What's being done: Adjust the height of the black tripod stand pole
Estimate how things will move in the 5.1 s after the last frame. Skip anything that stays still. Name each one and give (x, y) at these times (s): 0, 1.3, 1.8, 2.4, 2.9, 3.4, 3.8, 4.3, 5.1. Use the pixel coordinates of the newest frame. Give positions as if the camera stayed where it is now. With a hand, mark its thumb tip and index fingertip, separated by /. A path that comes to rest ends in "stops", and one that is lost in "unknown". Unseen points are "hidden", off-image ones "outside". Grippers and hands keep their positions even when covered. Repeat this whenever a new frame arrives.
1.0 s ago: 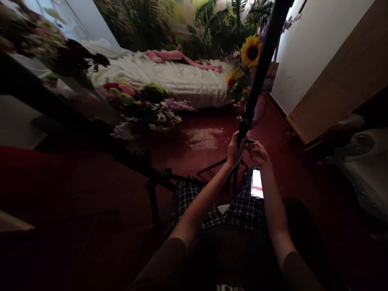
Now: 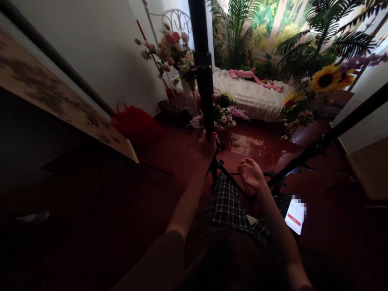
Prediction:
black tripod stand: (312, 151) (312, 151) (312, 151) (312, 151) (312, 151) (312, 151) (312, 151) (312, 151) (319, 145)
right hand: (245, 159)/(246, 160) (203, 98)/(208, 72) (204, 131)/(201, 115) (204, 135)/(205, 116) (223, 144)/(226, 132) (220, 150)/(225, 145) (223, 141)/(222, 153) (292, 159)/(282, 161) (314, 174)/(306, 171)

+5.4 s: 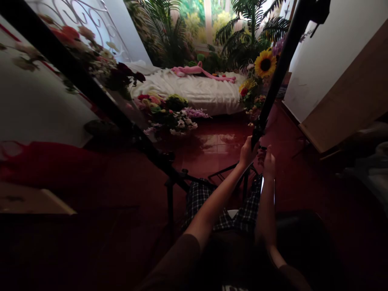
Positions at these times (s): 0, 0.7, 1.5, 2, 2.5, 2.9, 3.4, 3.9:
right hand: (269, 145)/(260, 153) (261, 152)/(261, 146) (257, 149)/(262, 140) (251, 112)/(258, 113) (257, 114)/(263, 111) (264, 147)/(268, 141) (267, 145)/(267, 143) (267, 143)/(264, 145)

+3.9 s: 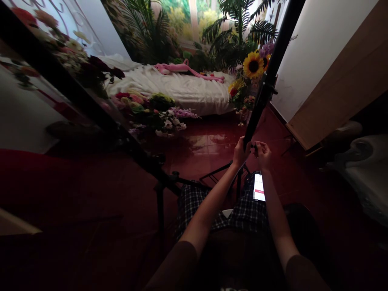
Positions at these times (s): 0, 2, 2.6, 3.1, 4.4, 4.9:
black tripod stand: (253, 121) (250, 133) stops
left hand: (249, 142)/(248, 138) (139, 154)/(145, 153) (139, 157)/(144, 153) (139, 156)/(145, 152) (81, 109)/(111, 110) (90, 113)/(116, 116)
right hand: (258, 142)/(256, 143) (231, 155)/(228, 158) (161, 153)/(168, 160) (155, 158)/(165, 162) (158, 163)/(163, 157) (152, 150)/(167, 162)

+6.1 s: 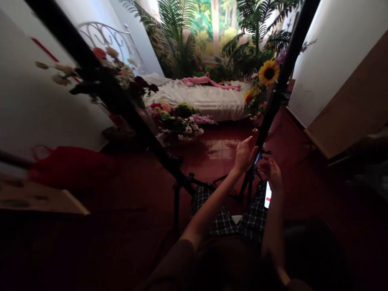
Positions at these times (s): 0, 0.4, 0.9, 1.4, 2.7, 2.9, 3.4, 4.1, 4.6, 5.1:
black tripod stand: (265, 129) (264, 128) (264, 128) (264, 127) (265, 129) (265, 130) (265, 131) (264, 131) (260, 138) (260, 138)
left hand: (255, 149)/(253, 140) (261, 148)/(258, 146) (262, 147)/(259, 146) (263, 147)/(260, 145) (261, 149)/(258, 144) (261, 148)/(258, 144) (262, 148)/(259, 145) (262, 147)/(259, 145) (223, 181)/(223, 181) (163, 148)/(166, 149)
right hand: (269, 159)/(265, 159) (276, 149)/(267, 160) (269, 146)/(267, 156) (269, 154)/(268, 153) (254, 135)/(260, 128) (254, 140)/(260, 130) (267, 153)/(265, 149) (266, 147)/(260, 145) (267, 149)/(265, 146) (272, 152)/(267, 156)

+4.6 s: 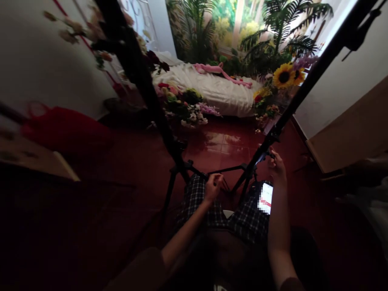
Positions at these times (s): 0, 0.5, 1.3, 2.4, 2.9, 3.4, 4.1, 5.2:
black tripod stand: (162, 123) (158, 118) (154, 116) (149, 117) (155, 117) (162, 118) (157, 119) (161, 120)
left hand: (221, 175)/(221, 175) (169, 130)/(172, 132) (169, 130)/(174, 133) (171, 134)/(175, 137) unknown
right hand: (271, 151)/(270, 148) (276, 155)/(270, 159) (184, 141)/(177, 144) (133, 95)/(139, 47) (154, 120)/(159, 99) (154, 129)/(162, 118) (184, 150)/(177, 143) (213, 150)/(211, 153)

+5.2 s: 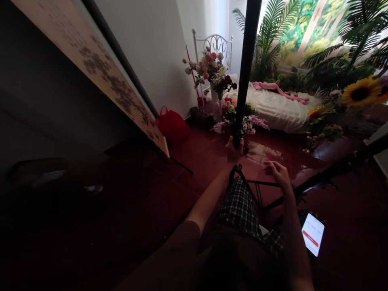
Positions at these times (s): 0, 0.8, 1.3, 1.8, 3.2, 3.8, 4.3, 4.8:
black tripod stand: (343, 167) (343, 167) (341, 159) (340, 160) (356, 155) (349, 158) (349, 157) (345, 157)
left hand: (242, 139)/(239, 137) (290, 175)/(287, 167) (328, 174)/(324, 168) stops
right hand: (269, 162)/(265, 164) (326, 186)/(322, 184) (336, 189)/(331, 187) (332, 183)/(329, 181) (356, 128)/(343, 143) (345, 170)/(348, 166) (339, 188)/(344, 181) (338, 178)/(341, 172)

